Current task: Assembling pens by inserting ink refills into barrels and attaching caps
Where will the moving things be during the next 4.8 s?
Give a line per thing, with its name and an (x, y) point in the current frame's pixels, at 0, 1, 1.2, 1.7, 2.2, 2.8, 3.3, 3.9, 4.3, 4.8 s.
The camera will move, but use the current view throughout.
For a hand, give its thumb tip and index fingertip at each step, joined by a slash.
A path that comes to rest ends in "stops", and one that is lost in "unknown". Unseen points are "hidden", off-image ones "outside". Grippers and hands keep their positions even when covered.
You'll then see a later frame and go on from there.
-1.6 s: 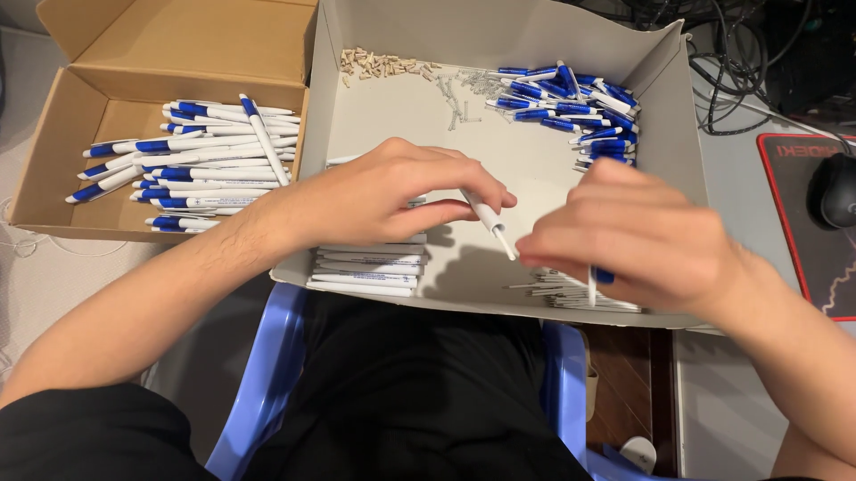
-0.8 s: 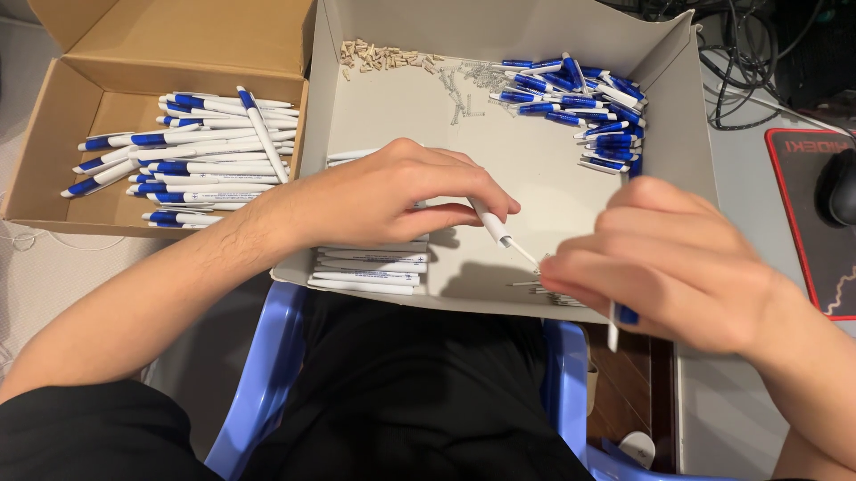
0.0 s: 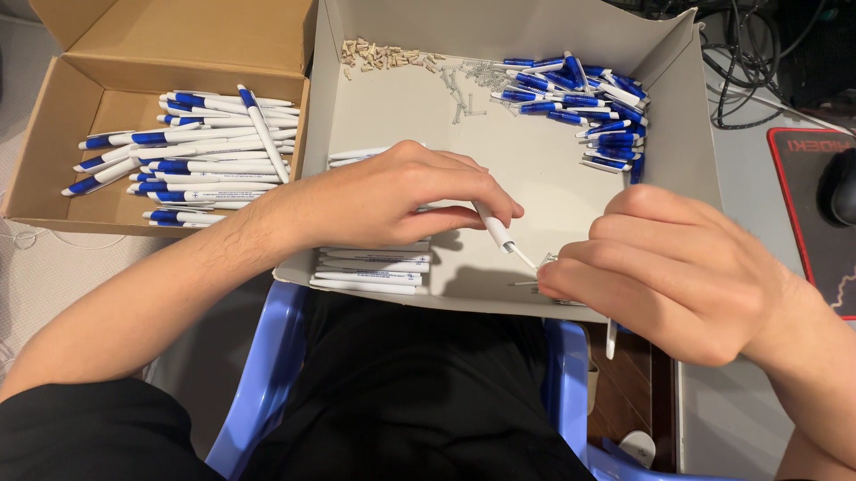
thin white ink refill: (522, 257) (519, 253) (516, 252) (516, 254) (513, 251) (506, 238) (521, 253) stops
blue pen cap with white clip: (615, 330) (605, 324) (596, 323) (592, 330) (581, 312) (577, 289) (613, 303) (602, 328) (600, 324) (604, 319)
right hand: (570, 281)/(555, 259) (576, 275)/(551, 257) (575, 275)/(545, 256) (568, 275)/(545, 260) (554, 258)/(542, 253) (540, 237)/(519, 238) (567, 261)/(542, 254) (577, 281)/(551, 258) (575, 279)/(548, 257) (589, 285)/(543, 261)

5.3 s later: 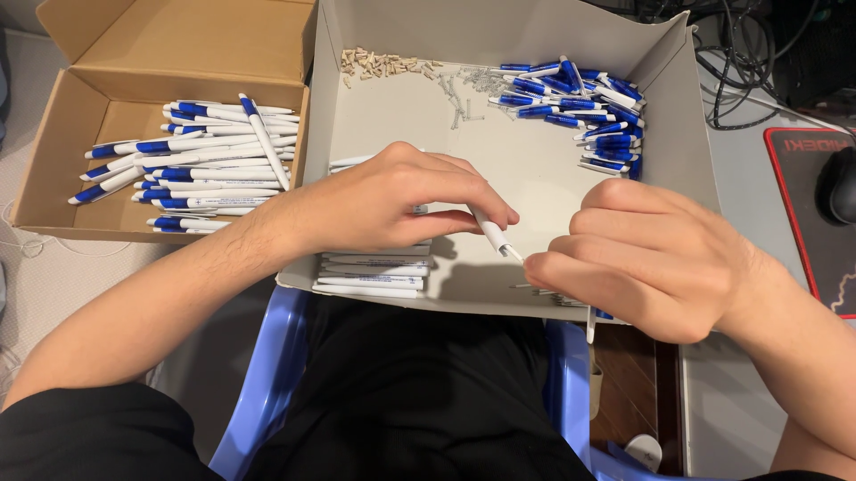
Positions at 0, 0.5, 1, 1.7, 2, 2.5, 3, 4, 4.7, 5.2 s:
white pen barrel: (488, 227) (488, 228) (488, 222) (490, 230) (488, 228) (488, 231) (489, 232) (489, 232) (486, 213) (483, 188)
thin white ink refill: (514, 254) (516, 257) (504, 242) (524, 263) (521, 266) (517, 264) (518, 264) (517, 264) (505, 228) (522, 168)
blue pen cap with white clip: (599, 317) (599, 322) (574, 295) (609, 341) (594, 356) (591, 342) (590, 340) (590, 341) (567, 284) (642, 144)
left hand: (480, 231)/(509, 224) (480, 232)/(508, 226) (478, 225)/(505, 219) (481, 234)/(510, 228) (481, 233)/(509, 227) (481, 232)/(509, 228) (481, 232)/(508, 229) (481, 235)/(509, 229) (481, 220)/(505, 213) (484, 203)/(529, 128)
right hand: (574, 277)/(542, 259) (578, 287)/(545, 263) (541, 245)/(520, 239) (567, 289)/(564, 274) (571, 294)/(557, 289) (560, 291)/(546, 276) (551, 286)/(548, 271) (561, 292)/(547, 273) (539, 232)/(517, 227) (556, 142)/(558, 83)

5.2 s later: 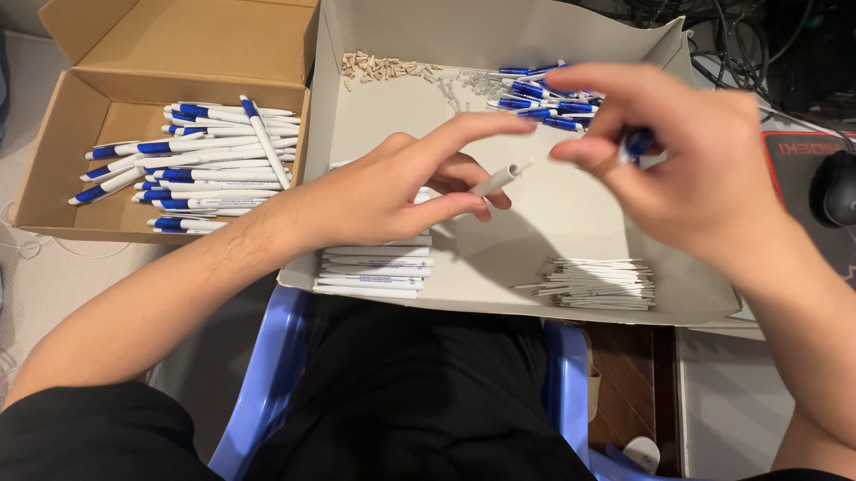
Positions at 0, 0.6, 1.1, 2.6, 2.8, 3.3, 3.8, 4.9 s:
white pen barrel: (484, 187) (466, 173) (459, 165) (439, 125) (441, 124) (457, 125) (455, 134) (462, 141)
thin white ink refill: (522, 167) (492, 122) (485, 104) (465, 92) (471, 97) (491, 112) (487, 125) (497, 128)
blue pen cap with white clip: (639, 144) (547, 246) (528, 264) (499, 231) (538, 239) (557, 113) (549, 123) (569, 125)
left hand: (484, 201)/(529, 129) (477, 176)/(502, 119) (471, 166)/(505, 87) (430, 133)/(489, 76) (430, 130)/(488, 94) (462, 141)/(468, 119) (463, 149)/(471, 132) (468, 155)/(479, 139)
right hand: (555, 142)/(557, 85) (536, 276)/(540, 259) (528, 301)/(535, 274) (497, 230)/(503, 223) (538, 250)/(548, 247) (499, 116)/(502, 117) (495, 117)/(497, 135) (509, 123)/(511, 131)

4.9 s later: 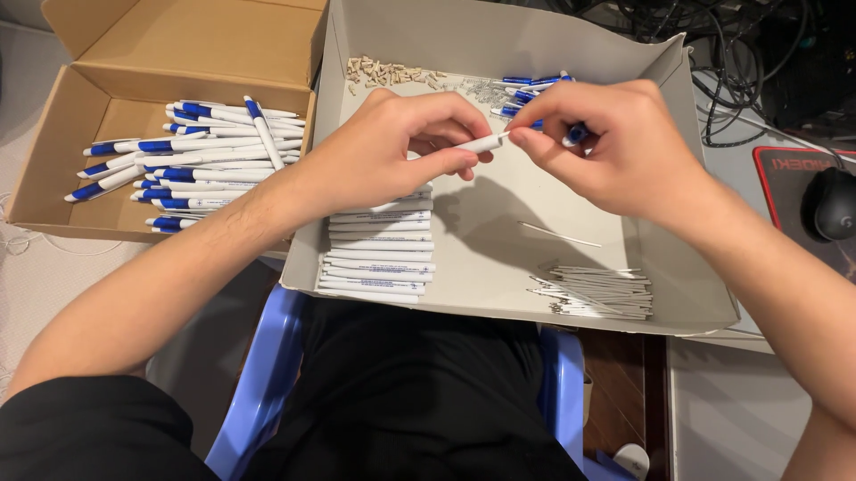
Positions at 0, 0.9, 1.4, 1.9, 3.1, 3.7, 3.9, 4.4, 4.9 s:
white pen barrel: (471, 147) (472, 154) (469, 153) (467, 149) (478, 196) (482, 201) stops
thin white ink refill: (504, 135) (500, 150) (500, 145) (502, 145) (515, 234) (513, 234) (509, 233) stops
blue pen cap with white clip: (576, 135) (566, 157) (572, 156) (579, 155) (612, 349) (599, 347) (590, 339) (571, 320) hidden
left hand: (477, 161)/(488, 146) (476, 165)/(485, 149) (476, 168)/(486, 153) (476, 161)/(484, 145) (477, 201)/(492, 198) (476, 202)/(494, 201) stops
right hand: (517, 130)/(519, 139) (516, 151)/(515, 155) (516, 145)/(517, 147) (521, 145)/(522, 149) (591, 288)/(569, 266) (574, 272)/(556, 259) (558, 284)/(543, 262) (551, 251)/(531, 238) (554, 262)/(544, 245)

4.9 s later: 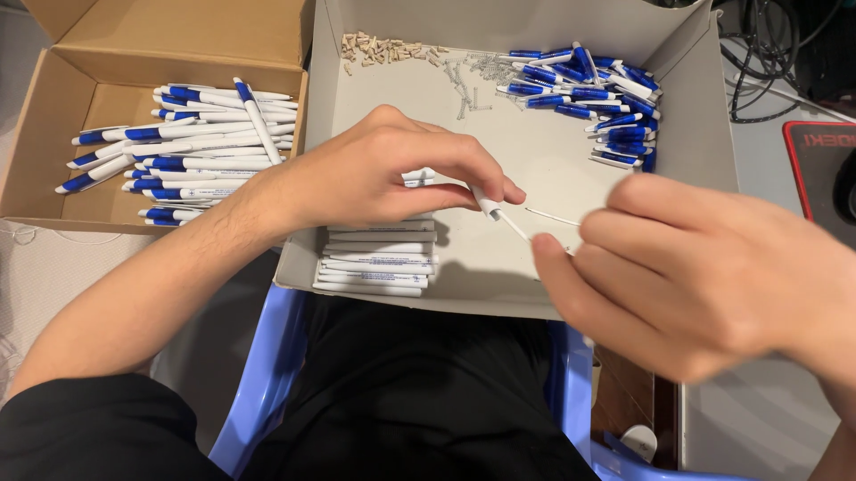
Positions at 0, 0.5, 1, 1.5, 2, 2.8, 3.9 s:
white pen barrel: (484, 199) (486, 200) (492, 205) (483, 177) (488, 191) (492, 192) (480, 175)
thin white ink refill: (512, 226) (521, 233) (508, 219) (516, 223) (526, 228) (513, 208) hidden
blue pen cap with white clip: hidden hidden hidden (549, 273) (643, 374) hidden (566, 274)
left hand: (475, 200)/(498, 199) (477, 200)/(500, 198) (477, 201)/(504, 202) (483, 182)/(503, 179) (486, 189)/(505, 189) (489, 193)/(507, 183) (484, 182)/(502, 180)
right hand: (563, 263)/(553, 244) (579, 338)/(558, 268) (550, 232)/(527, 218) (521, 196)/(509, 189) (620, 311)/(587, 272) (560, 243)/(546, 224) (536, 200)/(500, 186)

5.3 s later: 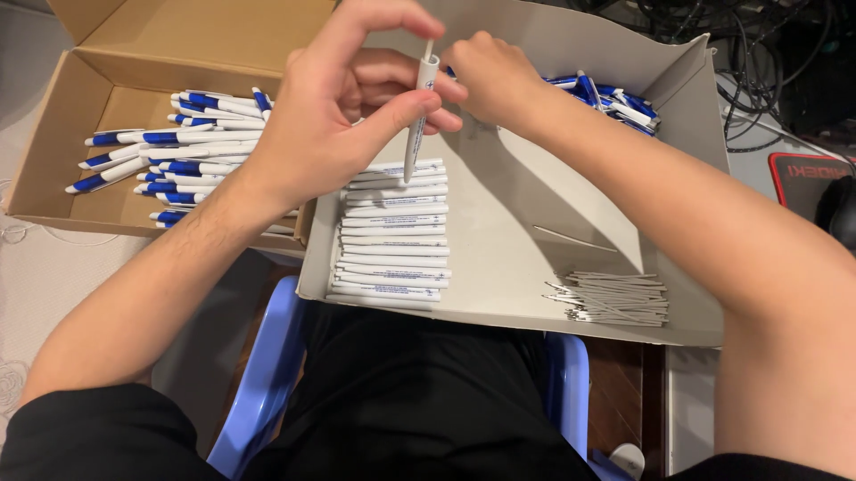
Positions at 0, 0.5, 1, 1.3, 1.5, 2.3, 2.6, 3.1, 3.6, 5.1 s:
white pen barrel: (420, 118) (431, 119) (513, 129) (516, 148) (511, 163) (496, 154) (494, 168) (483, 155) (490, 118) (499, 232)
thin white ink refill: (429, 49) (445, 55) (553, 128) (552, 150) (540, 172) (520, 161) (519, 178) (511, 163) (526, 80) (526, 230)
blue pen cap with white clip: (451, 71) (516, 92) (632, 131) (604, 149) (601, 153) (551, 181) (551, 182) (559, 182) (588, 144) (575, 244)
left hand: (434, 94)/(430, 38) (447, 96)/(446, 45) (551, 174)/(560, 136) (560, 177)/(558, 165) (533, 164)/(557, 177) (533, 159)/(547, 162) (537, 173)/(555, 173) (532, 176)/(536, 173) (518, 135)/(543, 103) (493, 245)/(508, 234)
right hand: (447, 90)/(461, 99) (452, 106)/(460, 105) (583, 141)/(577, 143) (559, 170)/(552, 171) (557, 171)/(534, 172) (527, 191)/(528, 222) (527, 191)/(519, 213) (524, 183)/(507, 196) (590, 154)/(572, 168) (541, 231)/(538, 232)

